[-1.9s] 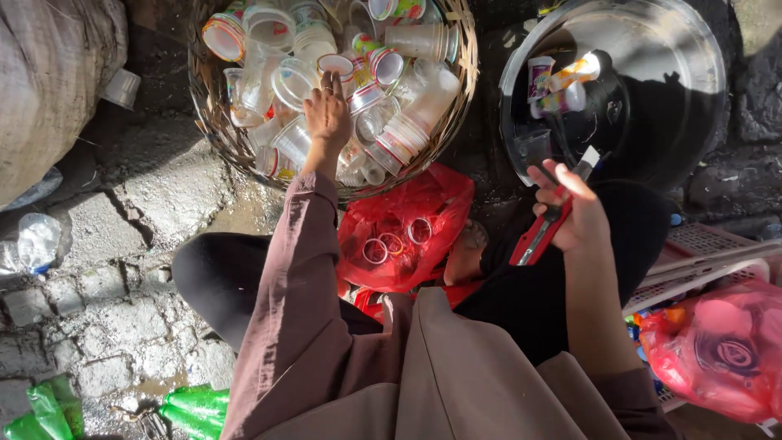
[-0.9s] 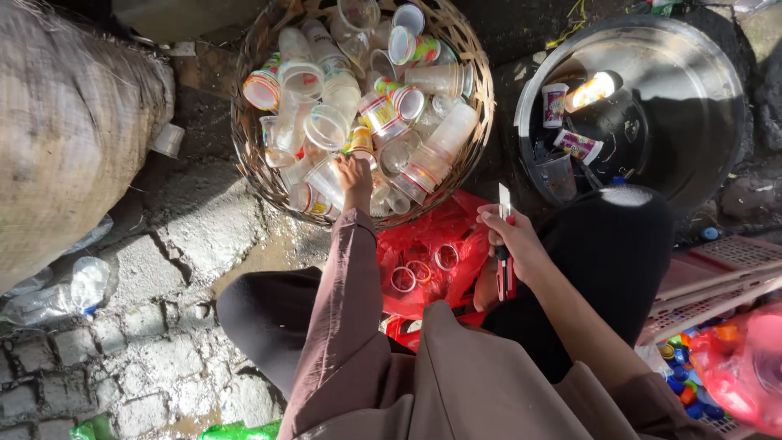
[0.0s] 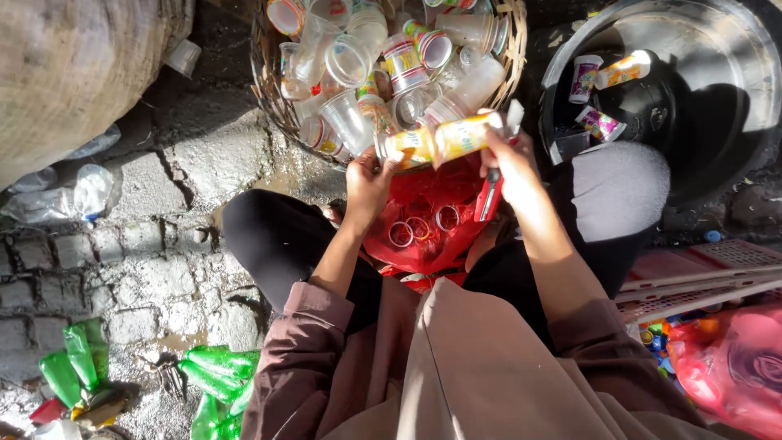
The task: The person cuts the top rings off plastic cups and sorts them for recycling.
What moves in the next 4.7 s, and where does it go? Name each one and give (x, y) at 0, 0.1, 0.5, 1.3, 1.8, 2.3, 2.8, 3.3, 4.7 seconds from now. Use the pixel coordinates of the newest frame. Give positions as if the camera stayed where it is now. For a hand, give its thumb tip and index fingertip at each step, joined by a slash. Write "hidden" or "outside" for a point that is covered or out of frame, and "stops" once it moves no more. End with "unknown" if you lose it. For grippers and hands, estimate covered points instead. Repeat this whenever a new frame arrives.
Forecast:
red utility knife: (491, 186) (493, 188) (462, 223) (418, 243) stops
yellow-label plastic cup: (409, 147) (394, 163) (381, 214) (383, 242) (378, 242) (373, 242) (377, 244) (379, 244) (383, 248)
yellow-label plastic cup: (468, 134) (482, 129) (386, 131) stops
left hand: (407, 154)/(403, 150) (379, 169)/(370, 163) (387, 211)/(388, 204) (408, 239)/(408, 236) (402, 239)/(406, 240) (400, 237)/(400, 239) (398, 240)/(403, 242) stops
right hand: (485, 126)/(490, 134) (506, 119)/(511, 125) (455, 167)/(444, 173) (420, 253)/(414, 217) (419, 252)/(411, 222) (415, 247)/(422, 240) (417, 249)/(426, 245) (417, 250)/(421, 250) (416, 251)/(426, 246)

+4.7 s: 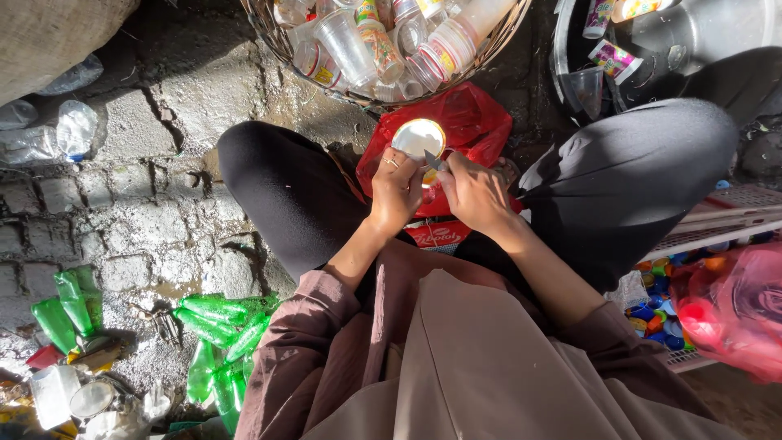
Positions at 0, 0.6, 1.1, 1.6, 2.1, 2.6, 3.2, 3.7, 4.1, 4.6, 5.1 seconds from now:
red utility knife: (437, 164) (444, 166) (472, 169) (489, 181) (496, 189) (503, 195) (507, 195) (513, 201) (510, 202) (507, 215) (504, 218)
yellow-label plastic cup: (419, 145) (421, 146) (434, 158) (436, 178) (439, 188) (443, 208) (445, 192) (450, 203) (455, 210) (448, 221) (448, 224)
left hand: (425, 165)/(427, 163) (432, 165)/(438, 165) (469, 193)/(414, 115) (468, 214)/(451, 171) (457, 231)/(457, 188) (436, 250)/(457, 208) (462, 248)/(463, 199) (446, 265)/(464, 217) (456, 263)/(467, 209) (445, 281)/(462, 233) (434, 287)/(462, 247)
right hand: (439, 174)/(447, 171) (447, 166)/(459, 163) (466, 174)/(463, 126) (480, 191)/(469, 155) (486, 200)/(475, 167) (499, 210)/(478, 168) (501, 210)/(478, 153) (505, 214)/(487, 178) (512, 214)/(478, 156) (519, 224)/(474, 174) (518, 221)/(483, 190)

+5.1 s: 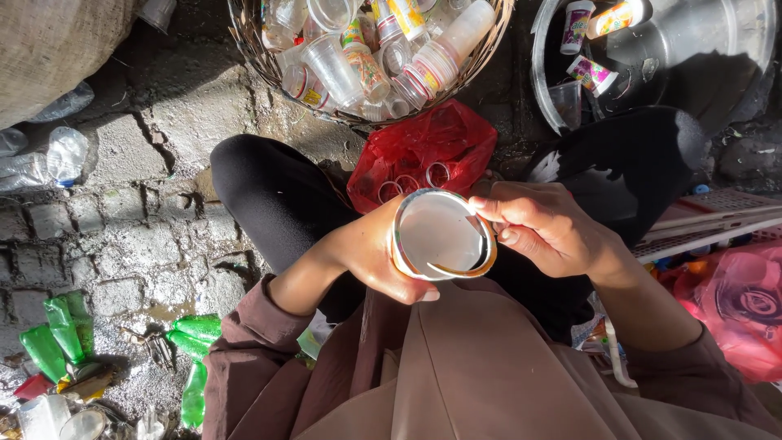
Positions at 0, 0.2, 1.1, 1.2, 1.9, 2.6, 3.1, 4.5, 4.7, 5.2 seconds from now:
red utility knife: (494, 225) (493, 210) (500, 221) (503, 224) (457, 169) (456, 174) (431, 169) (425, 163) (416, 173) (418, 171)
yellow-label plastic cup: (440, 233) (435, 210) (447, 231) (443, 230) (419, 144) (418, 150) (401, 152) (389, 152) stops
left hand: (428, 296)/(454, 255) (448, 251)/(450, 189) (443, 275)/(442, 238) (433, 276)/(443, 247) (434, 166)/(434, 170) (422, 177)/(432, 170) (409, 173)/(416, 171) (403, 171)/(400, 169) (402, 173)/(402, 173) (404, 176)/(406, 179)
right hand: (507, 228)/(471, 199) (498, 215)/(473, 178) (503, 232)/(470, 189) (499, 235)/(467, 196) (452, 177)/(449, 139) (451, 185)/(449, 147) (430, 176)/(440, 173) (428, 167)/(428, 174) (423, 185)/(428, 184) (428, 186)/(431, 181)

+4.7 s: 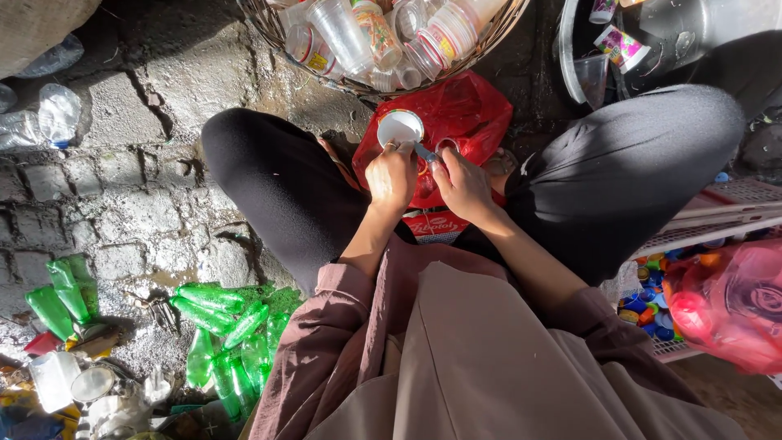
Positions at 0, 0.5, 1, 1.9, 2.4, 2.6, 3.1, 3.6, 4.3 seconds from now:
yellow-label plastic cup: (400, 131) (404, 135) (415, 142) (407, 136) (410, 137) (409, 137) (405, 138) (403, 139) (409, 135)
left hand: (413, 154)/(413, 153) (414, 157)/(417, 160) (428, 163)/(428, 159) (421, 153)/(421, 151) (424, 157)/(423, 155) (423, 157)/(423, 155) (417, 158)/(419, 153) (422, 158)/(420, 152) (429, 154)/(428, 153)
right hand: (435, 168)/(440, 166) (439, 168)/(443, 164) (448, 157)/(447, 152) (436, 157)/(429, 127) (436, 154)/(435, 125) (435, 155)/(430, 129) (443, 160)/(433, 133) (440, 159)/(428, 140) (438, 154)/(432, 130)

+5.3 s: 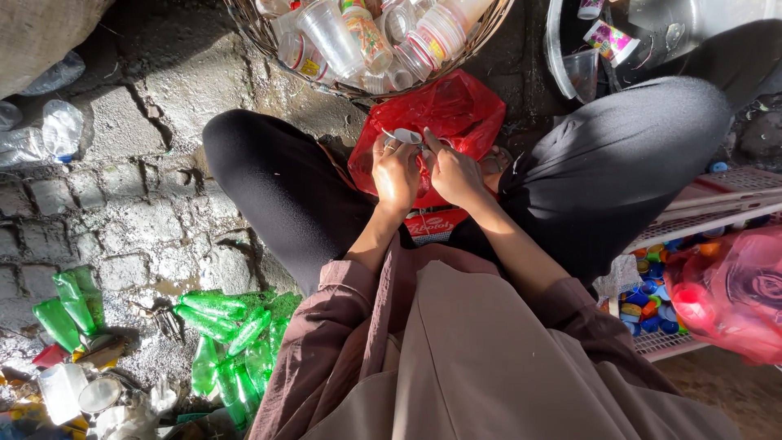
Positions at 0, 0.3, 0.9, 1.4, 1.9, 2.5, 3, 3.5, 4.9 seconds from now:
red utility knife: (426, 148) (426, 149) (427, 154) (437, 153) (535, 136) (559, 106) (525, 82) (515, 87) (433, 153)
yellow-label plastic cup: (402, 141) (400, 144) (406, 151) (402, 155) (584, 30) outside stops
yellow-label plastic cup: hidden hidden hidden hidden hidden outside outside (469, 65) (403, 138)
left hand: (415, 150)/(419, 150) (416, 152)/(417, 147) (418, 156)/(424, 159) (399, 147)/(395, 147) (392, 104)/(382, 103) outside outside (472, 108)/(427, 36) (414, 158)/(422, 154)
right hand: (427, 154)/(426, 132) (427, 157)/(422, 138) (428, 162)/(430, 169) (434, 173)/(424, 154) (579, 56)/(566, 71) (557, 66)/(549, 57) (509, 77)/(505, 69) (489, 62)/(489, 88) (439, 163)/(445, 163)

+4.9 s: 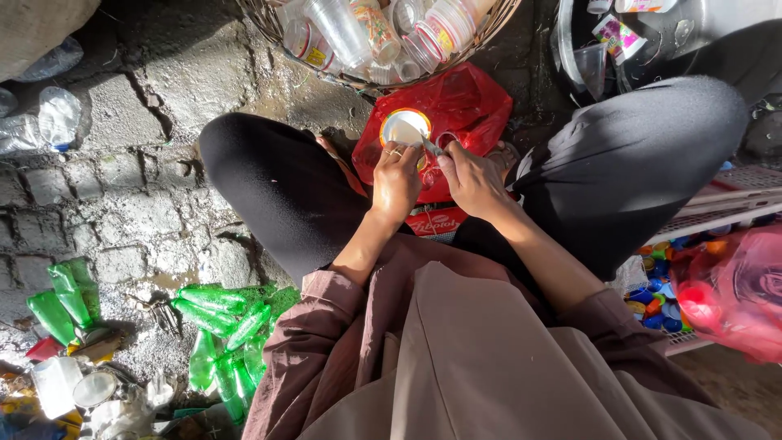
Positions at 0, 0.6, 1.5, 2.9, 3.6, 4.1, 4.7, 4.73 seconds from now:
red utility knife: (435, 149) (429, 145) (430, 144) (440, 146) (449, 143) (455, 147) (457, 163) (457, 163)
yellow-label plastic cup: (406, 133) (410, 142) (405, 128) (408, 129) (412, 129) (416, 146) (412, 166) (412, 166)
left hand: (416, 154)/(424, 149) (421, 148)/(420, 144) (421, 146)/(425, 146) (422, 146)/(423, 143) (429, 148)/(426, 144) (442, 172)/(422, 138) (422, 202)/(428, 168) (424, 205)/(431, 171)
right hand: (440, 160)/(446, 160) (435, 154)/(440, 159) (437, 154)/(442, 158) (441, 153)/(439, 109) (455, 148)/(440, 113) (460, 156)/(438, 124) (460, 174)/(438, 147) (457, 177)/(437, 147)

